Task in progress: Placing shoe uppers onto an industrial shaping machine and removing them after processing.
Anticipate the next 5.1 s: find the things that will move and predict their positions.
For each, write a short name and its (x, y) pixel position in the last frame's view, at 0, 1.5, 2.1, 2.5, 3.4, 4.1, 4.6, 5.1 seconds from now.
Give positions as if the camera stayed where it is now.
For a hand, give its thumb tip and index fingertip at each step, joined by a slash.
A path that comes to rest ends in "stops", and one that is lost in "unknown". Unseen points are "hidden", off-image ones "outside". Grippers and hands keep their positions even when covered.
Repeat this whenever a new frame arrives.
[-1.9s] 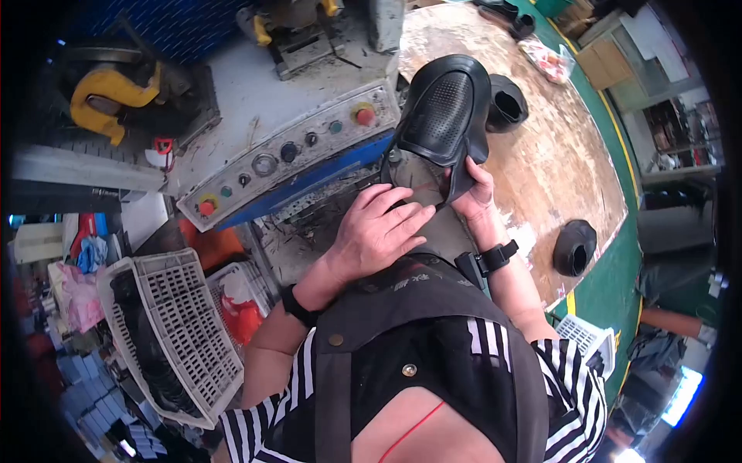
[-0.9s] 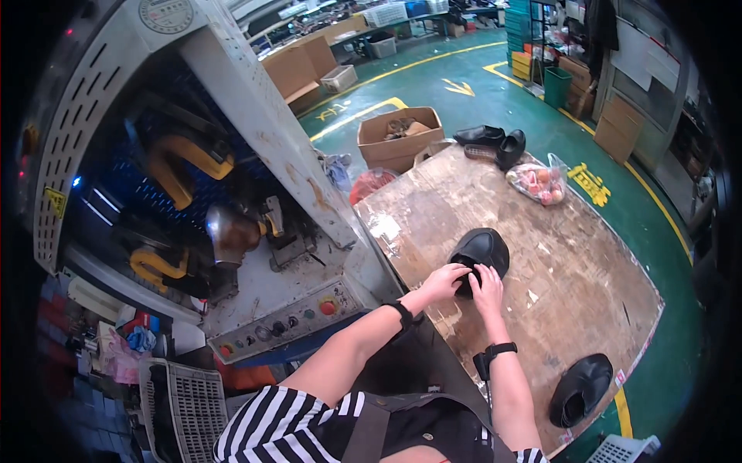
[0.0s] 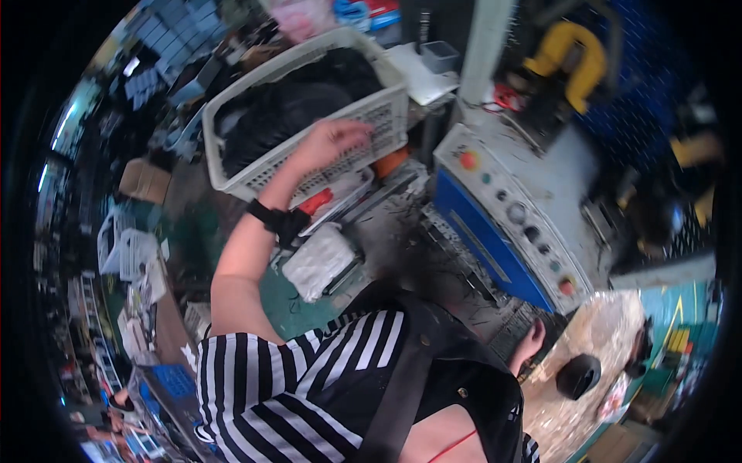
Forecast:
black leather shoe upper: (292, 113) (668, 236) (639, 241) (630, 231) (641, 211) stops
black leather shoe upper: (543, 102) (543, 102) (543, 102) (543, 102) (543, 102) (570, 182) (581, 328) (576, 420)
left hand: (363, 138)/(371, 130) (673, 186)/(671, 187) (666, 183)/(673, 190) (663, 189)/(675, 204) (538, 143)/(548, 132) (526, 187)/(534, 186) (520, 360)/(543, 363) (533, 432)/(540, 434)
right hand: (534, 327)/(539, 320) (683, 238)/(676, 231) (621, 284)/(609, 269) (604, 258)/(589, 253) (620, 222)/(612, 227) (595, 234)/(570, 221) (571, 367)/(581, 346) (546, 443)/(553, 444)

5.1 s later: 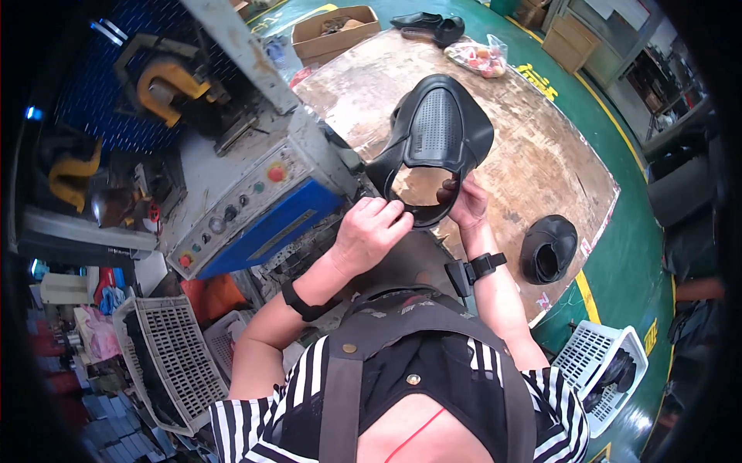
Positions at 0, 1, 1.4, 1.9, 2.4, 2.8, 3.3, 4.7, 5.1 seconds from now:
black leather shoe upper: (435, 139) (423, 118) (424, 125) (427, 128) (426, 122) stops
black leather shoe upper: hidden hidden hidden hidden hidden hidden (158, 367) (116, 224) (103, 236)
left hand: (400, 228)/(404, 218) (407, 134)/(407, 125) (410, 148)/(412, 140) (402, 154)/(402, 138) (315, 271)/(314, 262) (187, 310)/(185, 305) (163, 387)/(162, 383) (86, 199)/(89, 184) (99, 201)/(100, 191)
right hand: (463, 182)/(467, 171) (447, 118)/(444, 117) (444, 132)/(447, 131) (448, 131)/(459, 130) (415, 154)/(412, 133) (382, 207)/(375, 196) (282, 255)/(282, 255) (110, 172)/(113, 176) (173, 202)/(173, 207)

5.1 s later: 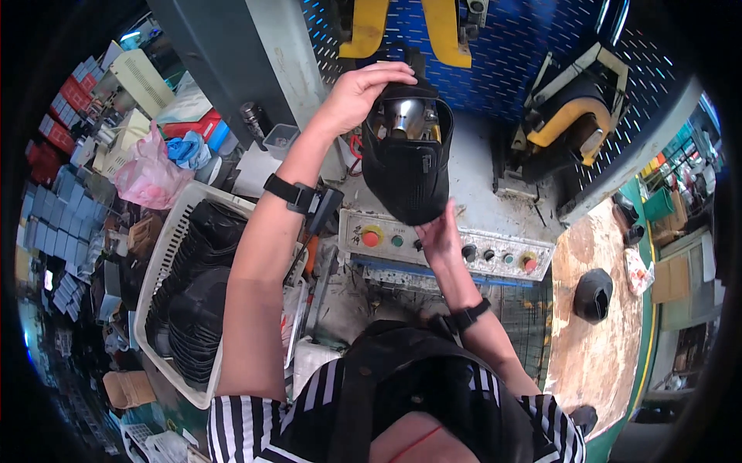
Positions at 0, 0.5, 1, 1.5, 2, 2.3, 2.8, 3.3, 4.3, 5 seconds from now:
black leather shoe upper: (554, 153) (554, 153) (554, 153) (554, 153) (554, 153) (568, 162) (563, 292) (584, 369) (574, 423) (582, 422)
black leather shoe upper: (407, 156) (392, 129) (424, 123) (423, 98) (395, 121) stops
left hand: (390, 85)/(412, 82) (381, 101)/(405, 92) (354, 205)/(365, 196) (350, 226)/(360, 219) (487, 194)/(496, 184) (555, 171)/(560, 155) (537, 355)/(550, 352) (536, 402)/(547, 400) (526, 400)/(533, 398) (184, 309)/(184, 297)
right hand: (449, 195)/(429, 189) (429, 161)/(422, 167) (421, 147)/(439, 145) (426, 134)/(424, 145) (436, 204)/(431, 201) (513, 259)/(505, 256) (568, 317)/(560, 296) (579, 390)/(583, 376) (574, 426)/(578, 426) (518, 339)/(518, 331)

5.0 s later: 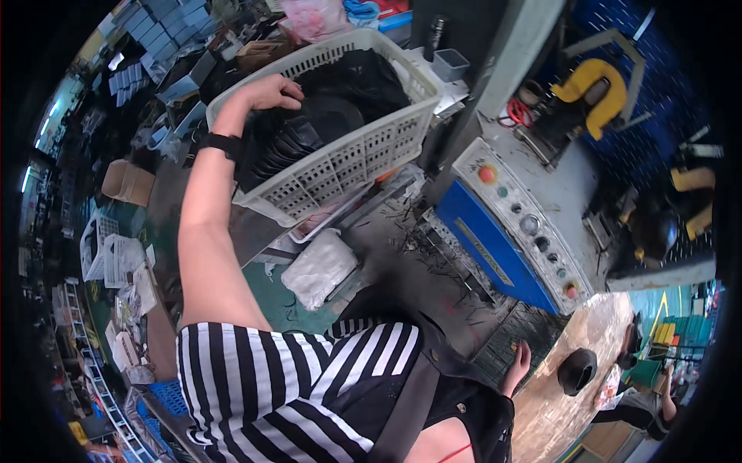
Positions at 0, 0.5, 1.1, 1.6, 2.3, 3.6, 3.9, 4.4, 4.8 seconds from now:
black leather shoe upper: (325, 119) (388, 73) (604, 342) (634, 337) (649, 254) (641, 241) (633, 247) (638, 246) (641, 225)
left hand: (298, 106)/(304, 99) (373, 63)/(373, 61) (591, 308)/(591, 308) (620, 295)/(619, 291) (674, 191)/(668, 193) (667, 230)/(672, 230) (618, 236)/(622, 236) (565, 182)/(568, 182) (552, 103)/(552, 87)
right hand: (520, 351)/(523, 345) (509, 257)/(509, 245) (594, 334)/(591, 322) (627, 325)/(624, 308) (673, 232)/(669, 229) (609, 250)/(596, 247) (612, 243)/(612, 242) (609, 246)/(613, 256) (622, 229)/(611, 230)

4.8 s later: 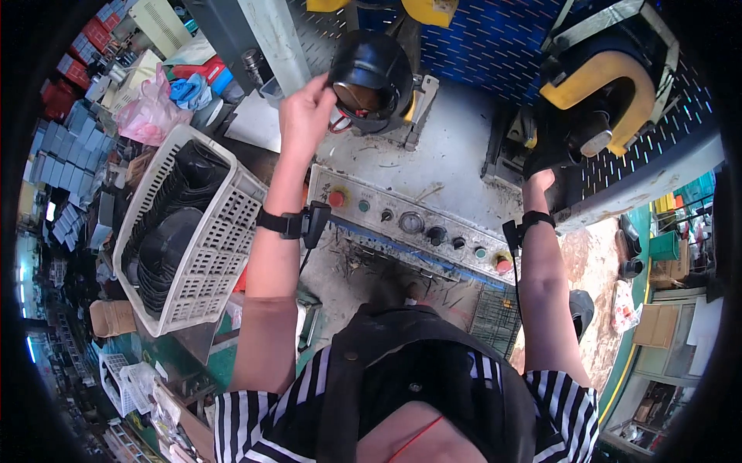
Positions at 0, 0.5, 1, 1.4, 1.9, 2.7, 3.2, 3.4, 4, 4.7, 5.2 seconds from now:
black leather shoe upper: (371, 79) (447, 228) (537, 299) (585, 339) (571, 313) stops
black leather shoe upper: (568, 137) (559, 151) stops
black leather shoe upper: (172, 241) (172, 241) hidden hidden hidden (154, 246) (127, 238) (223, 205) (362, 109) (416, 90) (422, 71)
left hand: (331, 95)/(326, 75) (412, 300)/(438, 289) (486, 370)/(506, 356) (549, 350)/(559, 353) (529, 338)/(541, 337) (162, 271)/(162, 262) (190, 226)/(193, 210) (253, 167)/(282, 149) (352, 27)/(385, 15) (334, 81)/(358, 60) (327, 186)/(338, 179)
right hand: (547, 153)/(537, 158) (485, 244)/(449, 232) (537, 334)/(535, 313) (580, 363)/(584, 351) (569, 323)/(579, 319) (432, 243)/(430, 232) (246, 233)/(246, 197) (330, 185)/(330, 173) (427, 63)/(409, 66) (424, 119)/(424, 127) (417, 97)/(433, 99)

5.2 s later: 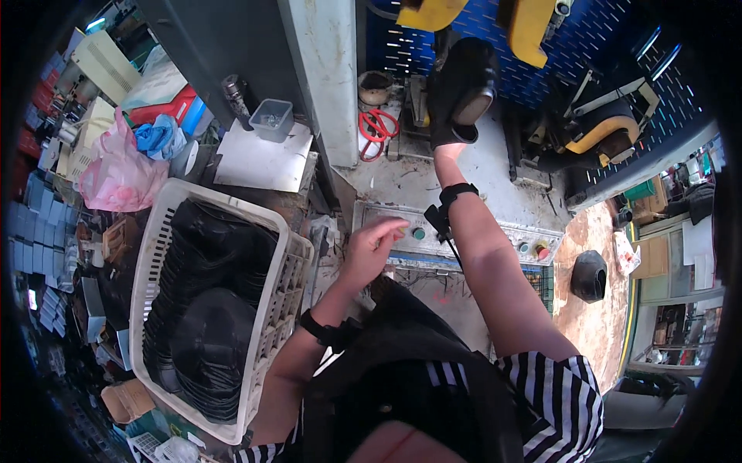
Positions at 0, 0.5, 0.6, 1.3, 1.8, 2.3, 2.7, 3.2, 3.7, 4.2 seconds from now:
black leather shoe upper: (586, 153) (586, 153) (586, 153) (586, 153) (581, 269) (610, 320) (604, 394) (586, 397) stops
black leather shoe upper: (461, 93) (421, 76) (437, 80) (451, 119) stops
left hand: (392, 233)/(406, 223) (376, 248)/(388, 238) (404, 240)/(418, 229) (588, 176)/(595, 163) (551, 276)/(558, 272) (555, 366)/(572, 357) (567, 400)/(572, 399) (565, 399)/(573, 399) (412, 342)/(411, 325) (193, 364)/(189, 357)
right hand: (439, 114)/(451, 113) (418, 116)/(414, 116) (428, 118)/(426, 124) (512, 256)/(503, 254) (585, 270)/(568, 262) (585, 334)/(583, 324) (588, 404)/(588, 395) (578, 398)/(584, 397) (588, 380)/(590, 378) (519, 280)/(513, 273)

